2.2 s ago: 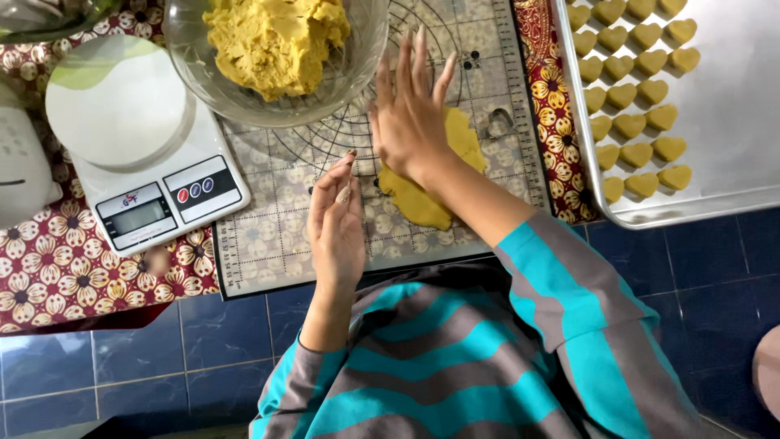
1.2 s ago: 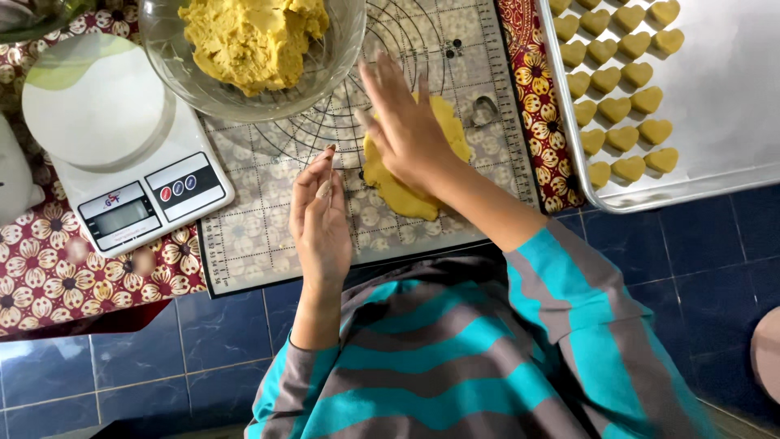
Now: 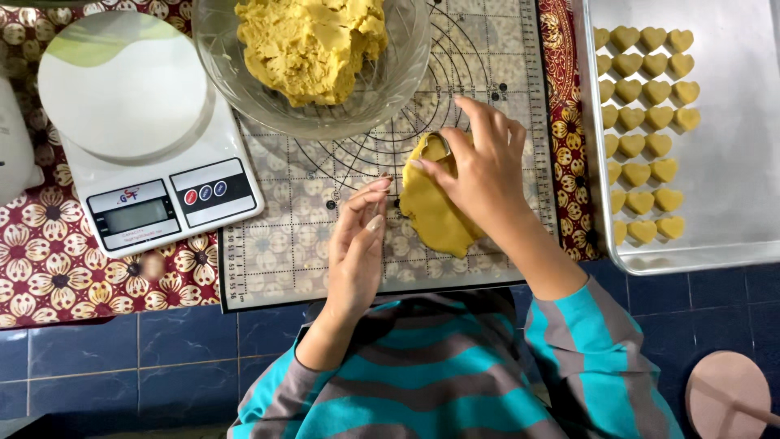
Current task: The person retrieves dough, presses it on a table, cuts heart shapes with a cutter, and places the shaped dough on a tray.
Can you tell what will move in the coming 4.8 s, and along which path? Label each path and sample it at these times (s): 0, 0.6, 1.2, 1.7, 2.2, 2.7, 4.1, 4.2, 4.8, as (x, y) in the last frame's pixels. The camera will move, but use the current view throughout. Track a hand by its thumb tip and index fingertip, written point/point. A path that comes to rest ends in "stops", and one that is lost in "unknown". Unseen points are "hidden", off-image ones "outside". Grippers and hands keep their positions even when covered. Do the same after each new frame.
metal heart-shaped cookie cutter: (435, 148) (433, 146) (434, 146) (434, 148) (435, 149) (433, 144) (429, 138) (425, 132) (424, 104)
heart-shaped dough piece: hidden hidden hidden hidden hidden hidden (429, 138) (425, 132) (424, 105)
left hand: (377, 221)/(382, 192) (377, 220)/(381, 194) (380, 221)/(386, 197) (378, 220)/(383, 199) (437, 232)/(435, 187) (469, 215)/(435, 151) (448, 253)/(406, 175) (448, 253)/(408, 175) (444, 252)/(413, 178)
right hand: (426, 157)/(446, 136) (433, 155)/(440, 133) (427, 159)/(440, 141) (449, 149)/(440, 127) (441, 148)/(448, 89) (444, 147)/(444, 92) (437, 143)/(434, 115) (433, 134)/(430, 108) (425, 121)/(424, 87)

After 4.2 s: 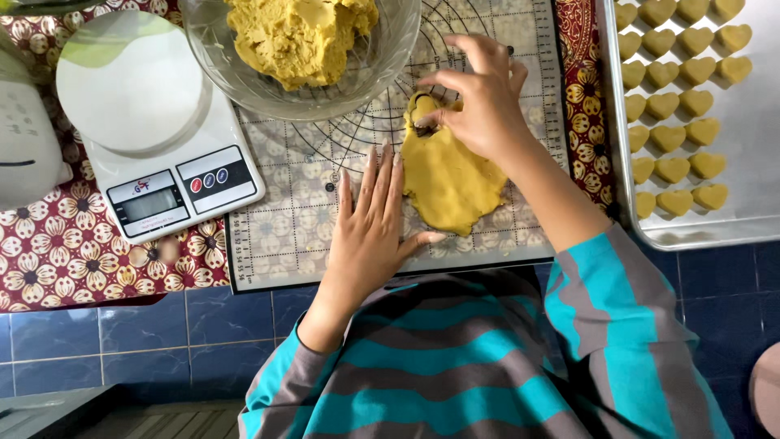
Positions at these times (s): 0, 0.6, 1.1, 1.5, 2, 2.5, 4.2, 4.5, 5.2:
metal heart-shaped cookie cutter: (424, 112) (419, 82) (428, 55) (438, 46) (441, 57) (481, 123) hidden (561, 100) (485, 116)
heart-shaped dough piece: (424, 112) (419, 83) (428, 60) (433, 62) (440, 66) (486, 127) hidden (572, 124) (490, 120)
left hand: (446, 236)/(400, 158) (443, 236)/(406, 161) (409, 190)/(411, 147) (398, 94)/(411, 83) (416, 77)/(425, 69) (473, 88)/(470, 68) unknown
right hand: (432, 114)/(427, 87) (420, 101)/(419, 65) (432, 60)/(439, 66) (433, 41)/(439, 56) (442, 72)/(451, 50) (471, 156)/(492, 71) unknown

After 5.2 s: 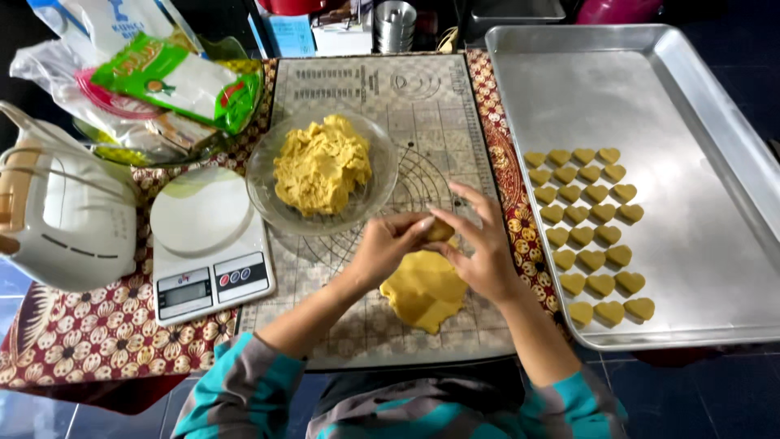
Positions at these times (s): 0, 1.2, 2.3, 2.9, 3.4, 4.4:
metal heart-shaped cookie cutter: (438, 228) (432, 237) (468, 221) (562, 195) (442, 238) (432, 241)
heart-shaped dough piece: (438, 229) (431, 239) (438, 216) (494, 203) (487, 205) (487, 205)
left hand: (439, 222)/(444, 214) (439, 245)/(433, 218) (419, 226)/(439, 201) (504, 206)/(498, 195) (395, 200)/(407, 186) (411, 278)/(410, 234)
right hand: (428, 238)/(433, 203) (427, 254)/(430, 221) (447, 231)/(461, 205) (556, 199)/(573, 183) (443, 245)/(445, 222) (433, 253)/(424, 227)

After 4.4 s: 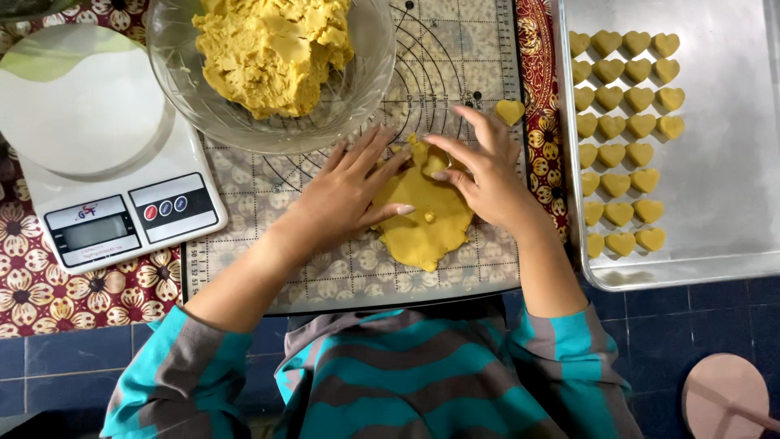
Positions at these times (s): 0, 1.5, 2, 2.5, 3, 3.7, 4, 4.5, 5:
metal heart-shaped cookie cutter: (438, 161) (436, 164) (434, 161) (423, 146) (421, 125) (428, 130) (439, 139) (444, 132) (442, 139)
heart-shaped dough piece: hidden hidden (434, 161) (425, 144) (417, 128) (426, 132) (431, 134) (440, 138) (438, 145)
left hand: (412, 214)/(409, 151) (417, 223)/(406, 145) (422, 223)/(408, 144) (418, 221)/(402, 139) (417, 170)/(408, 107) (421, 144)/(432, 104) (436, 149)/(446, 120) (436, 165)/(430, 120) (425, 155)/(422, 135)
right hand: (438, 177)/(428, 142) (434, 167)/(443, 158) (435, 171)/(442, 157) (428, 148)/(439, 117) (428, 120)/(431, 115) (442, 142)/(443, 127) (435, 149)/(434, 129) (446, 137)/(445, 119) (442, 139)/(441, 123)

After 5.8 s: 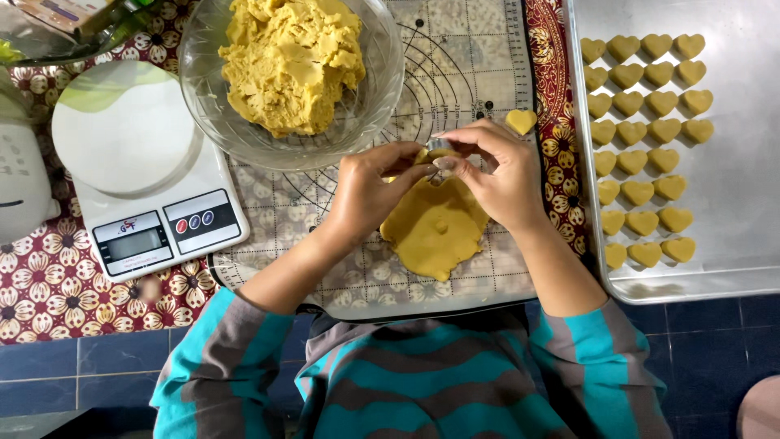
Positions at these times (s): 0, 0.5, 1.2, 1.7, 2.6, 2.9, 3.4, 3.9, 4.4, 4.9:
metal heart-shaped cookie cutter: (441, 146) (444, 150) (459, 136) (432, 163) (422, 166) (420, 167) (425, 178) (687, 135) (619, 125) (414, 185)
heart-shaped dough piece: (440, 154) (448, 150) (457, 146) (432, 165) (424, 171) (421, 173) (424, 180) (479, 112) (481, 114) (481, 120)
left hand: (431, 169)/(424, 147) (431, 170)/(426, 152) (432, 171)/(429, 129) (419, 155)/(431, 131) (431, 173)/(421, 126) (427, 171)/(419, 125) (422, 183)/(421, 142) (498, 114)/(493, 100) (472, 110)/(474, 109) (360, 183)/(378, 175)
right hand: (439, 151)/(441, 135) (433, 155)/(438, 140) (455, 136)/(456, 123) (418, 179)/(432, 128) (415, 175)/(425, 146) (413, 178)/(420, 148) (417, 193)/(425, 162) (677, 143)/(690, 100) (617, 134)/(628, 101) (420, 213)/(415, 177)

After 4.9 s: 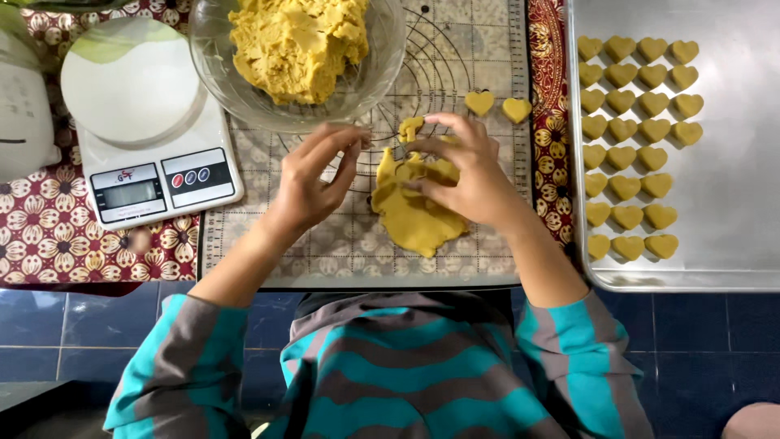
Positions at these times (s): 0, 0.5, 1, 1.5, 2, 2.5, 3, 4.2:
metal heart-shaped cookie cutter: (408, 156) (398, 167) (398, 176) (397, 176) (396, 175) (395, 175) (393, 174) (394, 148)
heart-shaped dough piece: hidden hidden hidden (396, 175) (396, 175) (396, 175) (392, 174) (393, 150)
left hand: (355, 145)/(372, 138) (373, 180)/(379, 159) (369, 179)/(378, 162) (374, 178)/(378, 162) (359, 165)/(373, 148) (357, 168)/(374, 149) (365, 167)/(373, 151) (358, 165)/(372, 147)
right hand: (412, 185)/(410, 149) (394, 184)/(414, 155) (392, 194)/(417, 157) (400, 190)/(413, 162) (401, 184)/(409, 167) (405, 181)/(413, 175) (399, 180)/(409, 178) (408, 139)/(415, 127)

